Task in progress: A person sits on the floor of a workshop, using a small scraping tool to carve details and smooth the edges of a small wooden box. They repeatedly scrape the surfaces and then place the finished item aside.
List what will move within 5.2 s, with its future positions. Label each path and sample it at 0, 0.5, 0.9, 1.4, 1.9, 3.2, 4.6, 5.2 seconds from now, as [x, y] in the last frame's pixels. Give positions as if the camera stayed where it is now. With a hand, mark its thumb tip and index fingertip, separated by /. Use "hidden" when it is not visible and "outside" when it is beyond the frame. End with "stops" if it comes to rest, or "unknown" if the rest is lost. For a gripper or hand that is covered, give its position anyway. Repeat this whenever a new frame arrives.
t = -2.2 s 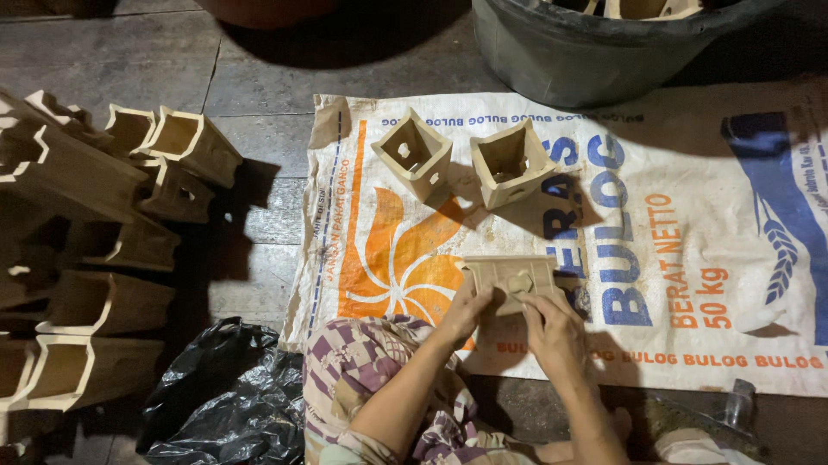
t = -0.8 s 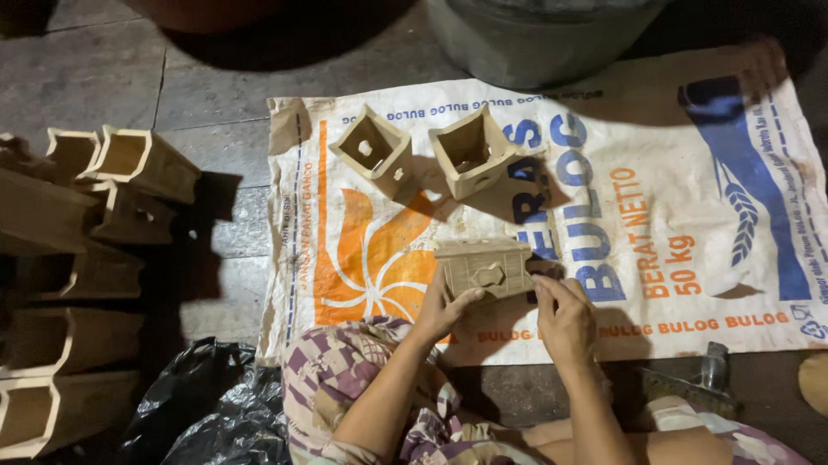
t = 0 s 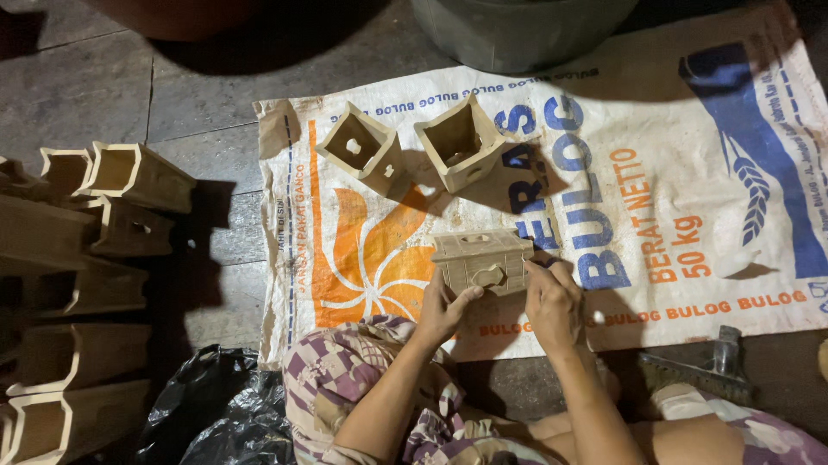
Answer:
carved tan box with cut-out holes: [481, 264] [481, 263] [449, 253] [468, 254] [470, 256] [477, 261] [480, 255] [486, 259]
small thin scraping tool: [525, 262] [513, 267] [573, 272] [505, 266] [495, 256] [509, 255] [469, 262] [474, 290]
left hand: [480, 293]/[458, 283] [480, 286]/[454, 280] [421, 260]/[419, 263] [453, 270]/[447, 263] [458, 280]/[448, 275] [479, 290]/[461, 252] [441, 252]/[468, 260] [439, 271]/[454, 268]
right hand: [531, 274]/[526, 266] [521, 280]/[515, 273] [582, 282]/[577, 275] [515, 275]/[510, 269] [505, 272]/[498, 264] [519, 265]/[512, 256] [476, 272]/[470, 263] [476, 306]/[471, 305]

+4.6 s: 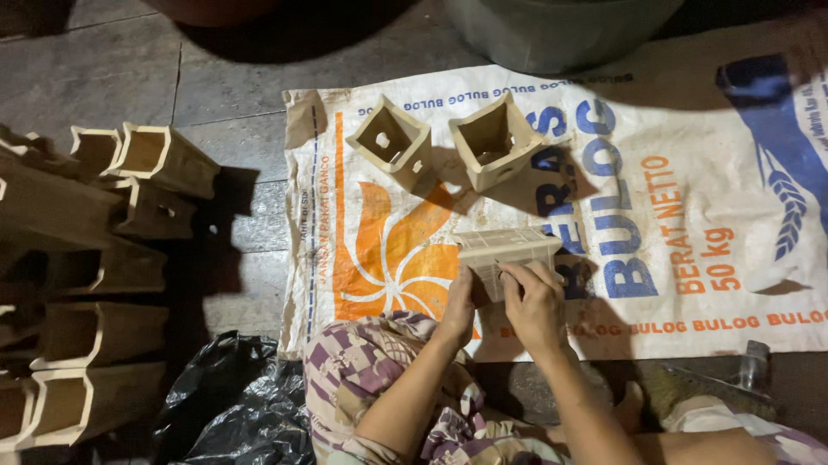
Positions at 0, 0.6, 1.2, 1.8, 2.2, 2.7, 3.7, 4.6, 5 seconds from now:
carved tan box with cut-out holes: [508, 258] [510, 262] [506, 252] [507, 262] [514, 254] [537, 228] [610, 200] [554, 288] [556, 288]
small thin scraping tool: [499, 265] [501, 293] [476, 262] [535, 302] [571, 326] [571, 300] [566, 293] [597, 288] [600, 296]
left hand: [471, 253]/[494, 262] [462, 272]/[475, 269] [462, 252]/[481, 246] [439, 256]/[484, 284] [479, 291]/[493, 263] [530, 255]/[522, 247] [570, 218]/[576, 198] [493, 281]/[508, 274] [497, 294]/[507, 269]
right hand: [507, 275]/[501, 266] [503, 309]/[497, 308] [482, 274]/[476, 264] [520, 348]/[501, 340] [587, 323]/[579, 316] [583, 309]/[574, 300] [575, 304]/[567, 299] [610, 285]/[614, 287] [615, 286]/[618, 288]

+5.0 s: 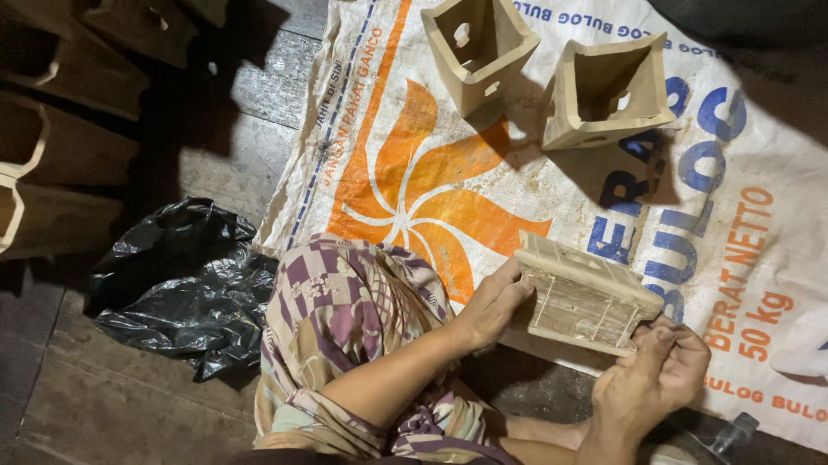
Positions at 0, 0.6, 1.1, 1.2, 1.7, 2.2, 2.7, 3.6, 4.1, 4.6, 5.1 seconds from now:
carved tan box with cut-out holes: [586, 297] [572, 298] [591, 276] [612, 246] [712, 168] [698, 175] stops
carved tan box with cut-out holes: [45, 220] [45, 220] [45, 220] [45, 220] [45, 220] [45, 220] [45, 220] [13, 231] [418, 199] [500, 224] [502, 219]
small thin scraping tool: [640, 332] [627, 320] [642, 312] [658, 317] [683, 321] [632, 309] [615, 298] [630, 307] [618, 302] [548, 249] [535, 227]
left hand: [527, 285]/[548, 260] [521, 278]/[537, 275] [579, 287]/[565, 278] [608, 295]/[622, 272] [704, 211]/[721, 204] [406, 170]/[404, 137] [221, 149]/[204, 124] [39, 246]/outside [369, 189]/[376, 223] [476, 212]/[482, 232] [480, 207]/[477, 226]
right hand: [666, 329]/[667, 331] [645, 318]/[650, 320] [655, 317]/[653, 321] [679, 323]/[676, 325] [678, 324]/[679, 327] [645, 313]/[641, 309] [627, 300]/[630, 295] [634, 312]/[638, 305] [621, 312]/[622, 305] [548, 271]/[551, 253] [537, 241]/[538, 221]

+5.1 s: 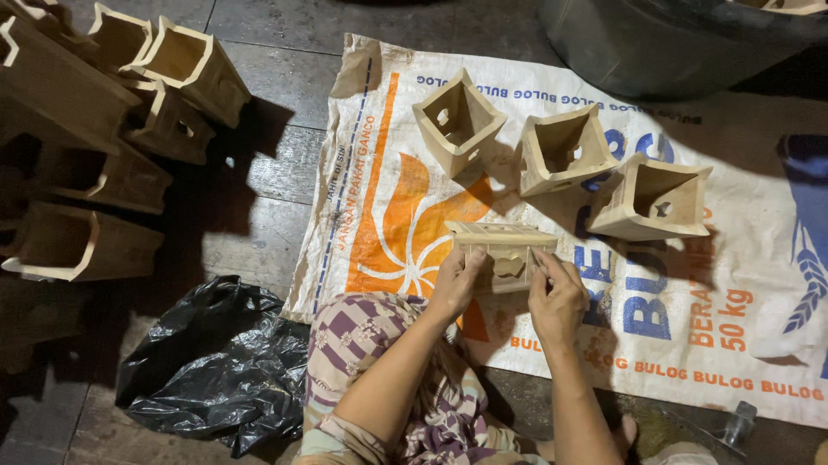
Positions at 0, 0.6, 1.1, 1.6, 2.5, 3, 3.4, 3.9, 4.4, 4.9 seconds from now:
small thin scraping tool: [533, 258] [538, 265] [545, 271] [540, 265] [557, 266] [541, 301] [516, 267] [510, 263] [498, 296] [500, 261]
left hand: [486, 248]/[484, 264] [494, 262]/[489, 254] [490, 255]/[487, 249] [494, 259]/[490, 256] [496, 255]/[491, 255] [484, 255]/[485, 259] [469, 247]/[490, 274] [462, 256]/[495, 235] [457, 248]/[493, 232] [462, 245]/[502, 229]
right hand: [537, 270]/[535, 253] [545, 279]/[538, 268] [543, 284]/[541, 284] [542, 276]/[541, 281] [561, 275]/[558, 280] [547, 313]/[549, 339] [516, 279]/[515, 285] [513, 272]/[514, 282] [493, 309]/[498, 323] [503, 269]/[504, 280]

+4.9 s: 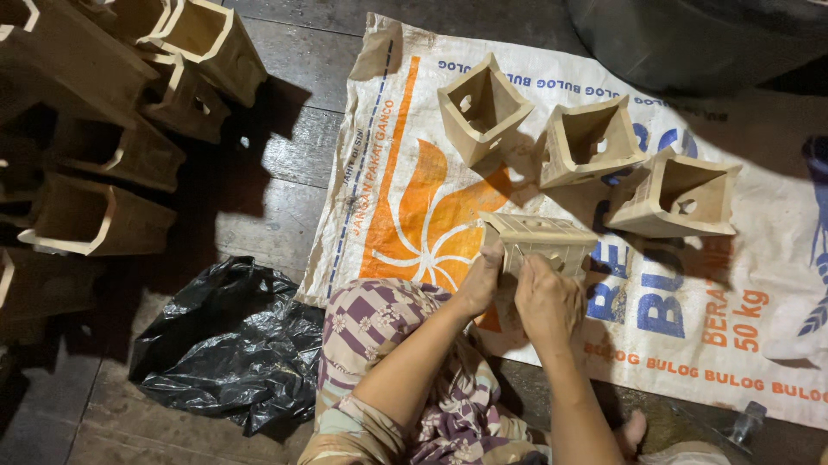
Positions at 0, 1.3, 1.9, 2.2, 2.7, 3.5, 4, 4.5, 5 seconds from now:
carved tan box with cut-out holes: [538, 247] [539, 245] [544, 249] [546, 251] [557, 249] [556, 252] [546, 248] [552, 253] [533, 232]
small thin scraping tool: [520, 253] [516, 250] [511, 274] [509, 297] [536, 252] [524, 285] [519, 253] [507, 284] [581, 332]
left hand: [486, 236]/[524, 221] [488, 237]/[516, 226] [498, 244]/[520, 254] [493, 257]/[512, 258] [506, 242]/[526, 236] [490, 239]/[526, 231] [484, 248]/[514, 244] [493, 232]/[531, 244] [513, 266]/[513, 241]
right hand: [523, 261]/[523, 272] [521, 259]/[520, 275] [514, 276]/[516, 295] [521, 306]/[516, 320] [536, 266]/[533, 278] [529, 303]/[523, 311] [530, 263]/[520, 277] [510, 304]/[514, 301] [586, 344]/[582, 337]

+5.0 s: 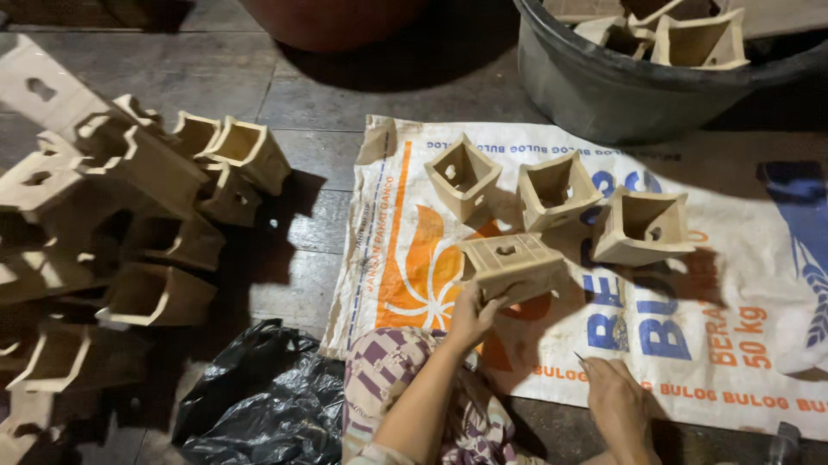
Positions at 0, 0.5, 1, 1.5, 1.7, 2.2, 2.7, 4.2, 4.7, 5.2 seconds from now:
carved tan box with cut-out holes: [514, 266] [514, 311] [505, 303] [502, 307] [502, 307] [502, 307] [506, 299] [491, 300] [486, 261] [476, 255]
small thin scraping tool: [581, 358] [586, 384] [591, 399] [622, 386] [634, 372] hidden hidden [500, 299] [526, 281] [501, 248]
left hand: [504, 299]/[501, 278] [515, 336]/[498, 300] [445, 299]/[445, 296] [444, 312]/[446, 304] [458, 322]/[437, 296] [394, 303]/[354, 323] [396, 325]/[392, 343] [436, 276]/[461, 310] [440, 247]/[469, 243] [454, 239]/[466, 244]
right hand: [587, 369]/[584, 364] [591, 389]/[595, 381] [593, 405]/[596, 397] [628, 396]/[616, 392] [625, 386]/[632, 369] [576, 360]/[576, 351] [464, 314]/[463, 311] [502, 305]/[493, 304] [531, 291]/[531, 282] [507, 256]/[504, 248]

